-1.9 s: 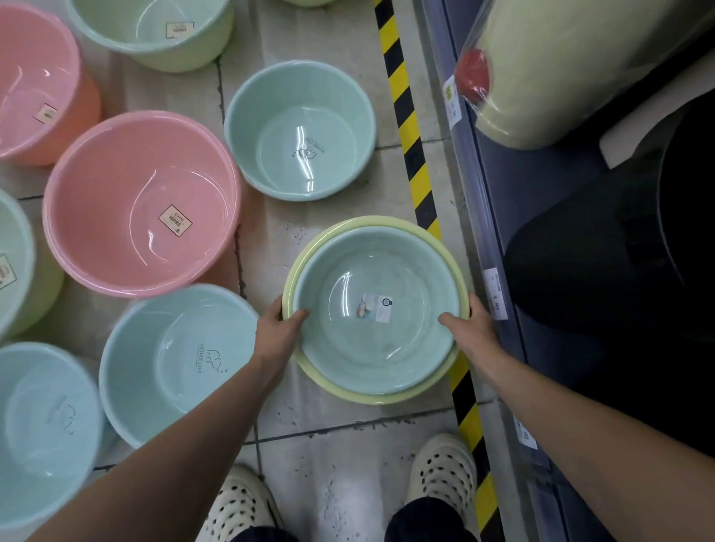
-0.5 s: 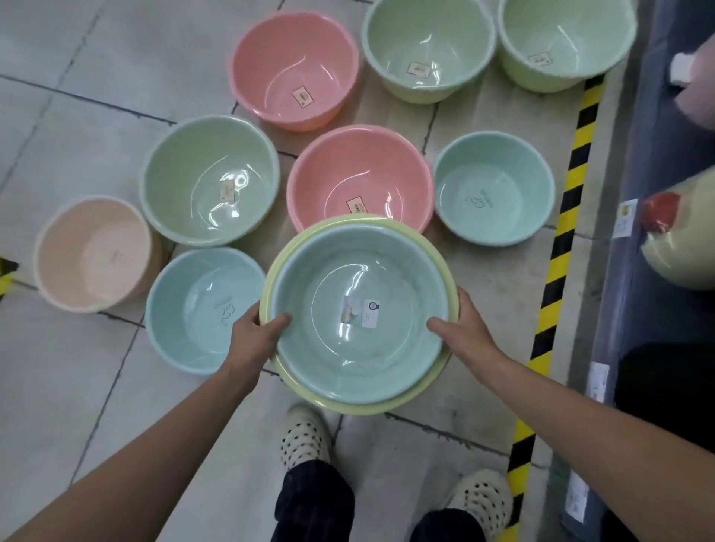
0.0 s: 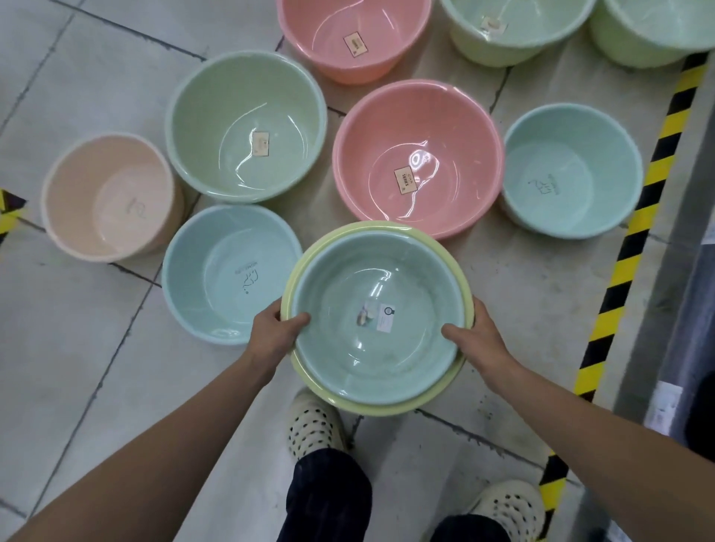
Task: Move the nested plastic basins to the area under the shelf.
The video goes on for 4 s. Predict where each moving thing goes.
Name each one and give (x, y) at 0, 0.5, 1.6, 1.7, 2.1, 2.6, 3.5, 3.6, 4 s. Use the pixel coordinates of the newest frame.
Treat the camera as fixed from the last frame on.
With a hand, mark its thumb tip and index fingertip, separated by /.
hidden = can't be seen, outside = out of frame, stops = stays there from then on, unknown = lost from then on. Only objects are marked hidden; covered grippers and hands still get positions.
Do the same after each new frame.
nested stack of teal and yellow basins: (377, 317) (383, 337) (321, 311) (283, 302) (136, 262) (171, 255) (221, 292) (221, 292) (200, 285)
left hand: (308, 318)/(307, 305) (320, 345)/(318, 325) (235, 327)/(235, 314) (188, 327)/(188, 310) (39, 309)/(48, 294) (105, 296)/(105, 282) (169, 329)/(165, 316) (171, 327)/(165, 315) (145, 323)/(147, 317)
right hand: (444, 330)/(455, 295) (444, 347)/(454, 315) (405, 303)/(407, 259) (373, 289)/(374, 242) (227, 231)/(223, 177) (242, 231)/(224, 199) (273, 265)/(270, 240) (270, 265)/(269, 238) (251, 253)/(240, 226)

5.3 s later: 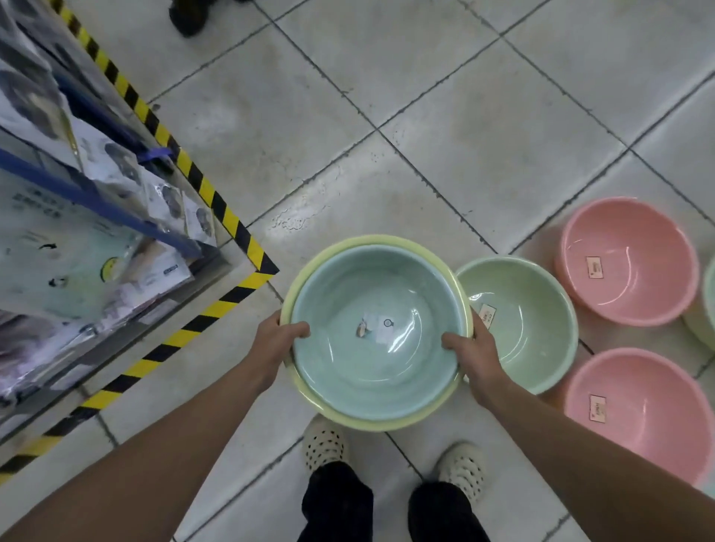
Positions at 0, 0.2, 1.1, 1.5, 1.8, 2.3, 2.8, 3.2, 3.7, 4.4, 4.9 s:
nested stack of teal and yellow basins: (377, 332) (370, 324) (365, 328) (365, 327) (369, 325) (499, 309) outside outside outside outside outside
left hand: (308, 332)/(309, 318) (309, 323)/(310, 311) (316, 324)/(319, 314) (322, 321)/(323, 313) (323, 315)/(319, 309) (427, 273)/(417, 265) outside outside outside outside outside
right hand: (441, 345)/(443, 308) (427, 338)/(433, 304) (409, 339)/(416, 315) (408, 337)/(411, 316) (418, 337)/(419, 317) (577, 340)/(587, 318) outside outside outside outside outside

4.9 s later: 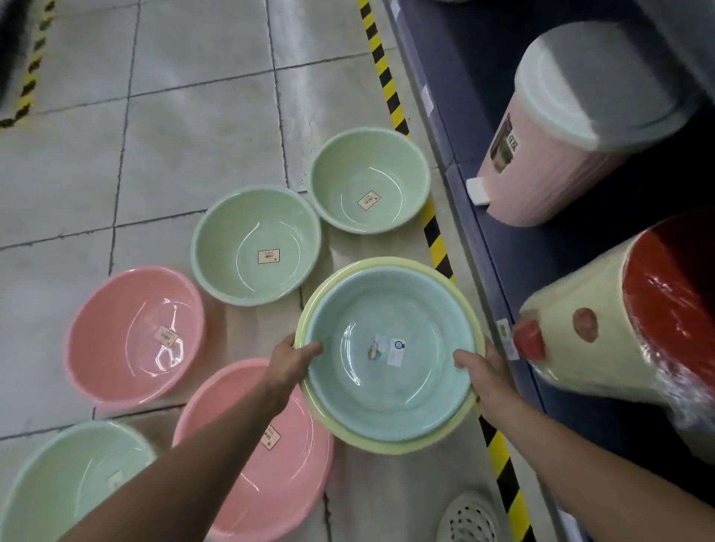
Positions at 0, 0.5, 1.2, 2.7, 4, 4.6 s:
nested stack of teal and yellow basins: (390, 354) (392, 351) (416, 349) (196, 426) (237, 461) (247, 454)
left hand: (322, 352)/(322, 344) (337, 349)/(337, 345) (367, 346)/(365, 335) (110, 471)/(124, 456) (182, 511)/(188, 491) (198, 497)/(184, 483)
right hand: (455, 363)/(453, 337) (448, 354)/(445, 332) (461, 352)/(462, 341) (261, 381)/(256, 355) (282, 424)/(277, 405) (275, 419)/(305, 372)

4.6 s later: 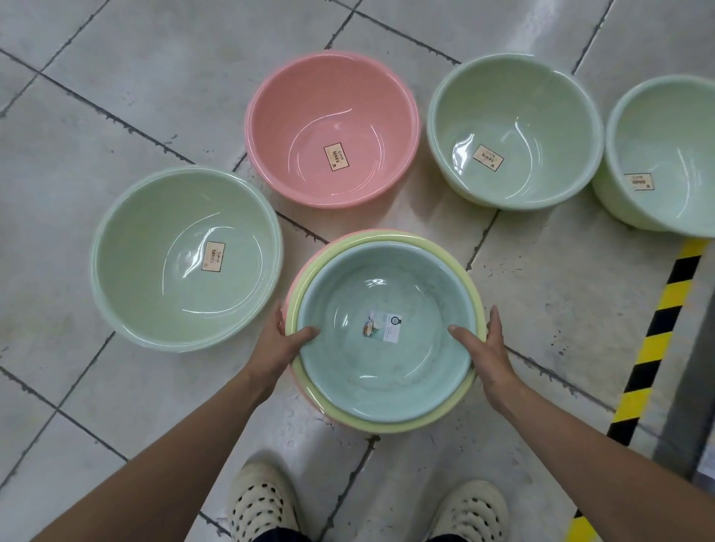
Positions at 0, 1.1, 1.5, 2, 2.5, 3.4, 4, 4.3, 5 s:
nested stack of teal and yellow basins: (385, 332) (160, 234) (17, 210) (115, 236) (149, 252) (160, 260) outside outside (318, 37)
large pink basin: (378, 330) (162, 254) (20, 236) (121, 253) (153, 263) (163, 268) outside outside (313, 46)
left hand: (320, 332)/(306, 306) (4, 275)/outside outside (17, 266)/(5, 237) (76, 281)/(57, 252) (86, 297)/(77, 266) outside outside (238, 14)/outside
right hand: (447, 325)/(488, 302) (293, 184)/(301, 121) (153, 153)/(146, 72) (197, 196)/(200, 156) (219, 223)/(218, 197) (231, 229)/(219, 206) outside outside (393, 50)/(403, 30)

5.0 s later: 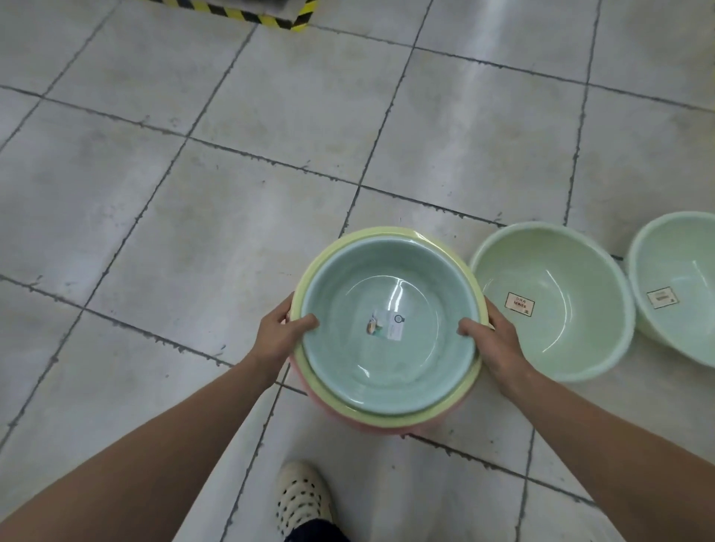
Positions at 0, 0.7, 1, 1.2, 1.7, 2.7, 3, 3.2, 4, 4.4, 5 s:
nested stack of teal and yellow basins: (389, 327) (384, 338) (384, 332) (383, 328) (405, 300) (695, 227) (656, 253) (632, 266) (584, 278) (582, 277) (590, 271)
large pink basin: (387, 338) (384, 344) (384, 339) (382, 335) (399, 311) (679, 235) (643, 257) (621, 268) (579, 276) (579, 275) (582, 271)
large pink basin: (385, 369) (385, 369) (385, 369) (384, 335) (415, 280) outside outside outside hidden hidden hidden
left hand: (314, 325)/(316, 297) (325, 330)/(326, 306) (330, 318)/(322, 302) (327, 314)/(326, 300) (334, 266)/(340, 245) (627, 153)/(633, 135) (606, 190)/(616, 173) (592, 207)/(599, 193) (546, 230)/(554, 215) (559, 226)/(548, 218) (557, 220)/(557, 211)
right hand: (460, 330)/(459, 298) (443, 345)/(446, 314) (441, 341)/(443, 311) (440, 335)/(442, 308) (478, 319)/(480, 286) outside outside (686, 321)/(708, 300) (626, 324)/(645, 309) (631, 317)/(634, 321) (645, 315)/(644, 311)

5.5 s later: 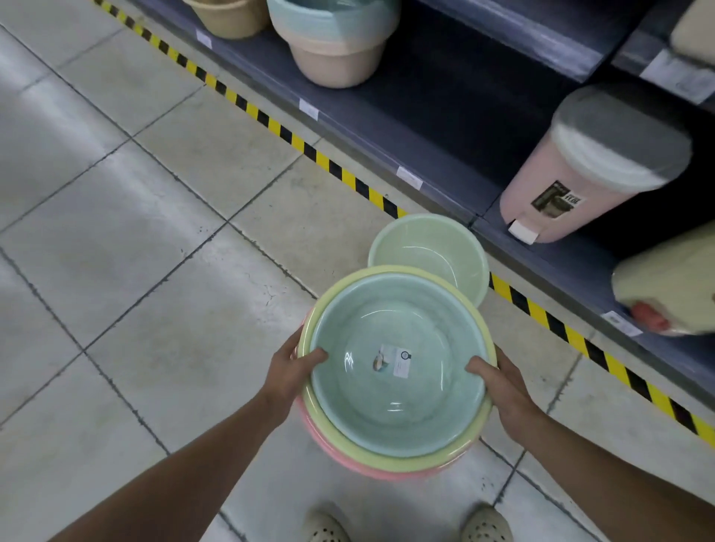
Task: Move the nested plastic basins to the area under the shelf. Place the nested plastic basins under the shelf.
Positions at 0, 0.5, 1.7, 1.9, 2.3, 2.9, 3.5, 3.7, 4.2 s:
nested stack of teal and yellow basins: (395, 368) (450, 258) (423, 255) (422, 256) (423, 255) (412, 232) (406, 105) (412, 92) (407, 111)
large pink basin: (391, 378) (445, 265) (421, 258) (419, 258) (420, 257) (408, 237) (400, 111) (407, 97) (402, 116)
left hand: (326, 359)/(323, 329) (383, 243)/(377, 223) (385, 240)/(387, 229) (387, 238)/(387, 225) (389, 233)/(391, 225) (373, 206)/(375, 199) (359, 65)/(363, 67) (365, 57)/(367, 61) (371, 81)/(374, 80)
right hand: (467, 367)/(464, 348) (518, 262)/(515, 246) (464, 262)/(467, 252) (463, 263)/(465, 253) (461, 263)/(466, 257) (458, 244)/(461, 233) (466, 120)/(477, 115) (472, 100)/(482, 94) (453, 125)/(461, 118)

